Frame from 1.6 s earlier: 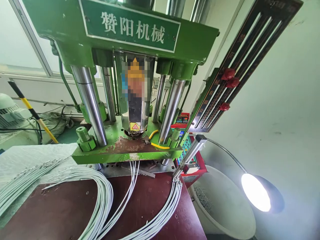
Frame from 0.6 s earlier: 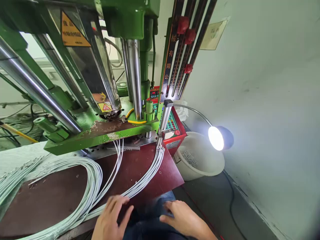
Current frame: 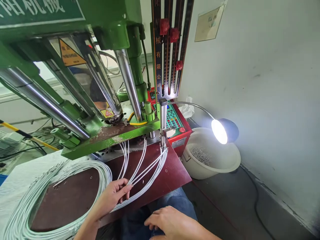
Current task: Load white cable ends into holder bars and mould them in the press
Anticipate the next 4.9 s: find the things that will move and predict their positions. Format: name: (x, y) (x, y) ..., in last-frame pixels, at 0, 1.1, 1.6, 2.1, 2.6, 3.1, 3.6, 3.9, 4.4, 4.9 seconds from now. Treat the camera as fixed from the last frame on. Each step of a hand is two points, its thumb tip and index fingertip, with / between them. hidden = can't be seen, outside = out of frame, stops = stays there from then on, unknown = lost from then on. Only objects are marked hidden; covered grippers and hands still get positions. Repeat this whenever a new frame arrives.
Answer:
grey metal holder bar: (135, 149) (135, 149) (135, 149) (135, 149) (135, 149) (137, 151) (159, 168) (157, 169) (159, 167) (161, 166)
bunch of white cables with metal plugs: (134, 177) (162, 189) (161, 186) (159, 193) (154, 194) (146, 197) (160, 197) (160, 198) stops
left hand: (135, 186)/(130, 195) (168, 215)/(166, 223) (166, 192)/(171, 202) (160, 191)/(167, 196) (156, 186)/(161, 188) (148, 185)/(152, 187) (167, 184)/(169, 199) (169, 185)/(168, 202) (166, 183)/(167, 193) (163, 178)/(164, 182)
right hand: outside/(144, 232) (154, 183)/(147, 188) (157, 181)/(149, 182) (150, 181)/(147, 172) (136, 172)/(136, 173) (139, 155)/(140, 153) (162, 171)/(157, 168) (161, 174)/(155, 169) (164, 172)/(157, 168) (165, 169)/(157, 165)

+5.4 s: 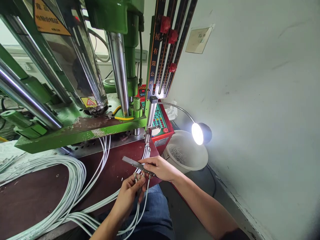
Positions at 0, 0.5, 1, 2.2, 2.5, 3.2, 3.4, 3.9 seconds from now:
left hand: (147, 176)/(144, 187) (145, 176)/(141, 188) (147, 177)/(145, 185) (140, 175)/(139, 182) (132, 176)/(133, 171) (137, 176)/(141, 171) (137, 178)/(142, 173) (138, 177)/(141, 177)

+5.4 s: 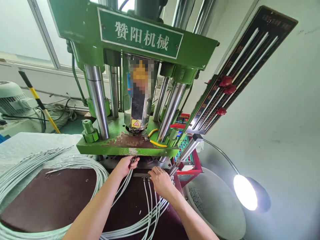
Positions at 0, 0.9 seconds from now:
right hand: (152, 178)/(148, 177) (168, 186)/(165, 184)

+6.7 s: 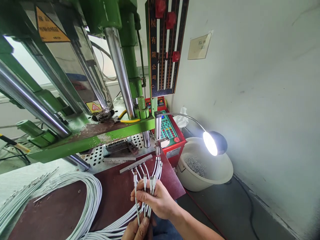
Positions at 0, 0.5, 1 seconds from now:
bunch of white cables with moulded plugs: (145, 200) (147, 198) (23, 182)
right hand: (134, 197)/(134, 202) (137, 196)/(136, 201) (151, 171)/(147, 170)

